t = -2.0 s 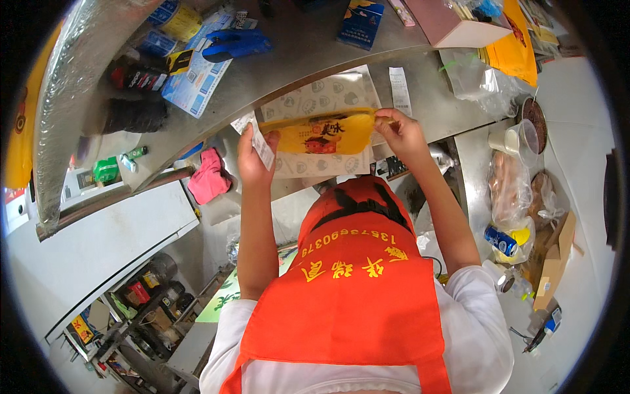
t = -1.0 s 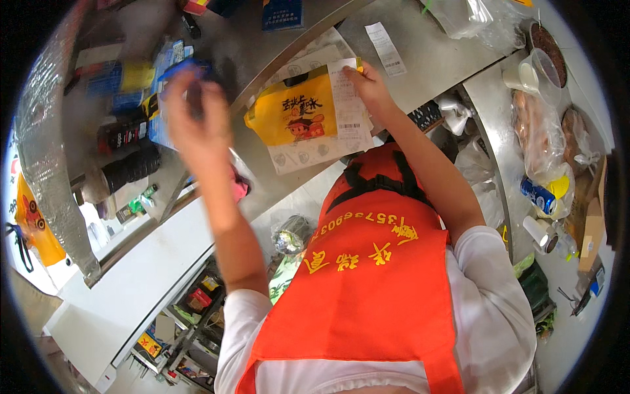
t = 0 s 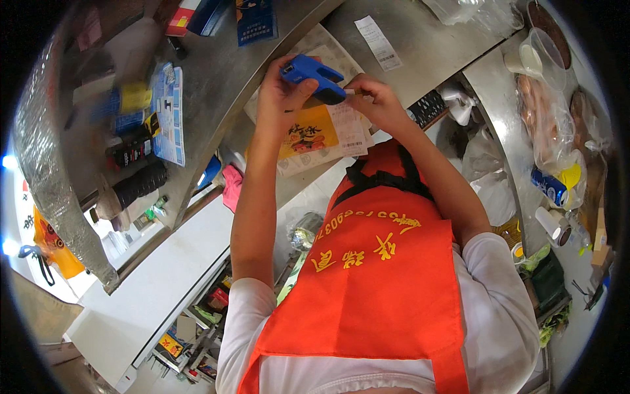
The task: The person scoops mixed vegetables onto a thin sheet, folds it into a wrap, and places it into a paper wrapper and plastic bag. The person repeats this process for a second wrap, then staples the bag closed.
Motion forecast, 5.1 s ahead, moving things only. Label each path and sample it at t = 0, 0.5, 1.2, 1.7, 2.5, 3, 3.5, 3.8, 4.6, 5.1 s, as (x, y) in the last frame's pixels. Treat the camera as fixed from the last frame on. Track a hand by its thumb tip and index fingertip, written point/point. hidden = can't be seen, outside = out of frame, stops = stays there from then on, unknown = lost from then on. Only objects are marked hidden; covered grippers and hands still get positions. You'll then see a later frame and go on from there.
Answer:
yellow plastic bag: (307, 132) (307, 133) (311, 131) (309, 140) (320, 137) (304, 149) (312, 139) (292, 156) (277, 162) (299, 132)
white paper receipt: (348, 124) (351, 134) (348, 102) (350, 131) hidden hidden hidden hidden (310, 193) (322, 146)
blue stapler: (313, 79) (316, 89) (322, 94) (210, 64) (204, 76) stops
left hand: (319, 82)/(302, 59) (322, 96)/(306, 66) (320, 88)/(313, 76) (214, 71)/(195, 45) (318, 142)/(316, 137) (299, 143)/(307, 141) (332, 136)/(305, 136) (302, 148)/(308, 146) (287, 145)/(293, 134) (273, 153)/(275, 160)
right hand: (346, 100)/(343, 92) (347, 104)/(342, 97) (339, 118)/(346, 94) (338, 102)/(337, 92) (321, 140)/(322, 129) (302, 126)/(307, 130) (297, 119)/(299, 126) (292, 135)/(286, 130) (294, 121)/(254, 125) (312, 102)/(299, 94)

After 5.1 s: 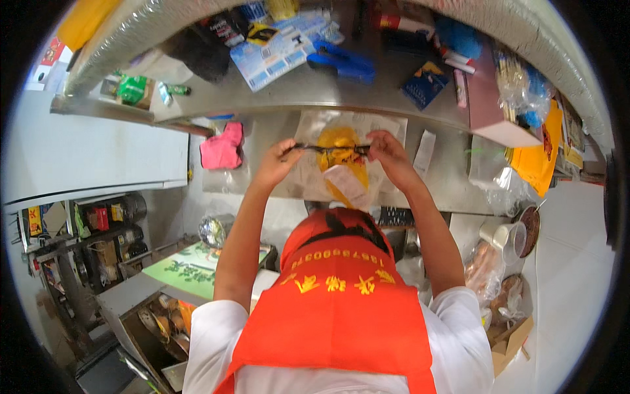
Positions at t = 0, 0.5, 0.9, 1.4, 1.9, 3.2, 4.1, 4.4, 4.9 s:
yellow plastic bag: (342, 160) (340, 181) (335, 146) (409, 151) hidden hidden hidden hidden hidden
white paper receipt: (345, 182) (358, 188) (384, 200) hidden hidden hidden hidden hidden hidden
thin dough sheet: hidden hidden hidden hidden hidden hidden (243, 319) (243, 319) (253, 329)
clear plastic liner: hidden hidden hidden hidden hidden hidden (270, 296) (259, 304) (258, 309)
left hand: (299, 152)/(296, 158) (347, 150)/(350, 141) (339, 174)/(336, 168) (278, 161)/(283, 155) (225, 220)/(233, 216) (170, 332)/(168, 328) (265, 304)/(258, 301) (252, 317)/(250, 317) (256, 323)/(255, 320)
right hand: (370, 151)/(367, 138) (346, 155)/(336, 120) (335, 183)/(349, 152) (478, 101)/(505, 56) unknown

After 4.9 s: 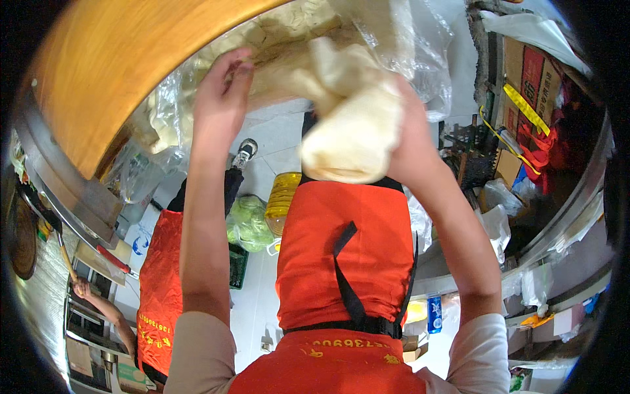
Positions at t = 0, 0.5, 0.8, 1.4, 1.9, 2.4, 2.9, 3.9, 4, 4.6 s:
thin dough sheet: (349, 118) (370, 157) (344, 138) (509, 183) (521, 223) (503, 203) outside hidden hidden hidden
white foam box: (281, 64) (281, 64) (281, 64) (280, 85) (321, 81) (319, 74) (208, 193) stops
clear plastic liner: (295, 39) (293, 51) (278, 58) (279, 77) (327, 74) (306, 67) (190, 178) stops
left hand: (253, 64)/(245, 51) (228, 69)/(226, 68) (268, 176)/(274, 174) (251, 92)/(251, 83) (338, 32)/(328, 18) (345, 34)/(338, 21) (451, 372)/(502, 342) unknown
right hand: (340, 142)/(345, 100) (367, 183)/(366, 146) (342, 177)/(349, 112) (550, 261)/(578, 276) (544, 265)/(562, 275) (521, 257)/(520, 247) (471, 373)/(471, 330) unknown

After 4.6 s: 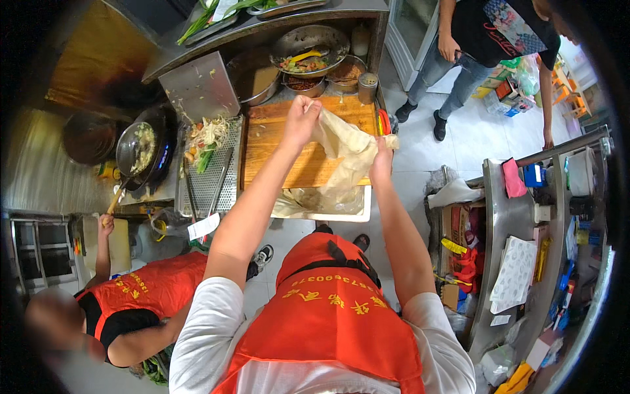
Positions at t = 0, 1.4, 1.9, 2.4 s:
thin dough sheet: (346, 148) (328, 214) (326, 122) (314, 144)
left hand: (315, 101)/(311, 107) (274, 215)/(277, 202) (244, 124)/(250, 115) (274, 186)/(279, 176)
right hand: (379, 138)/(368, 135) (385, 210)/(374, 196) (396, 132)/(388, 119) (362, 193)/(355, 184)

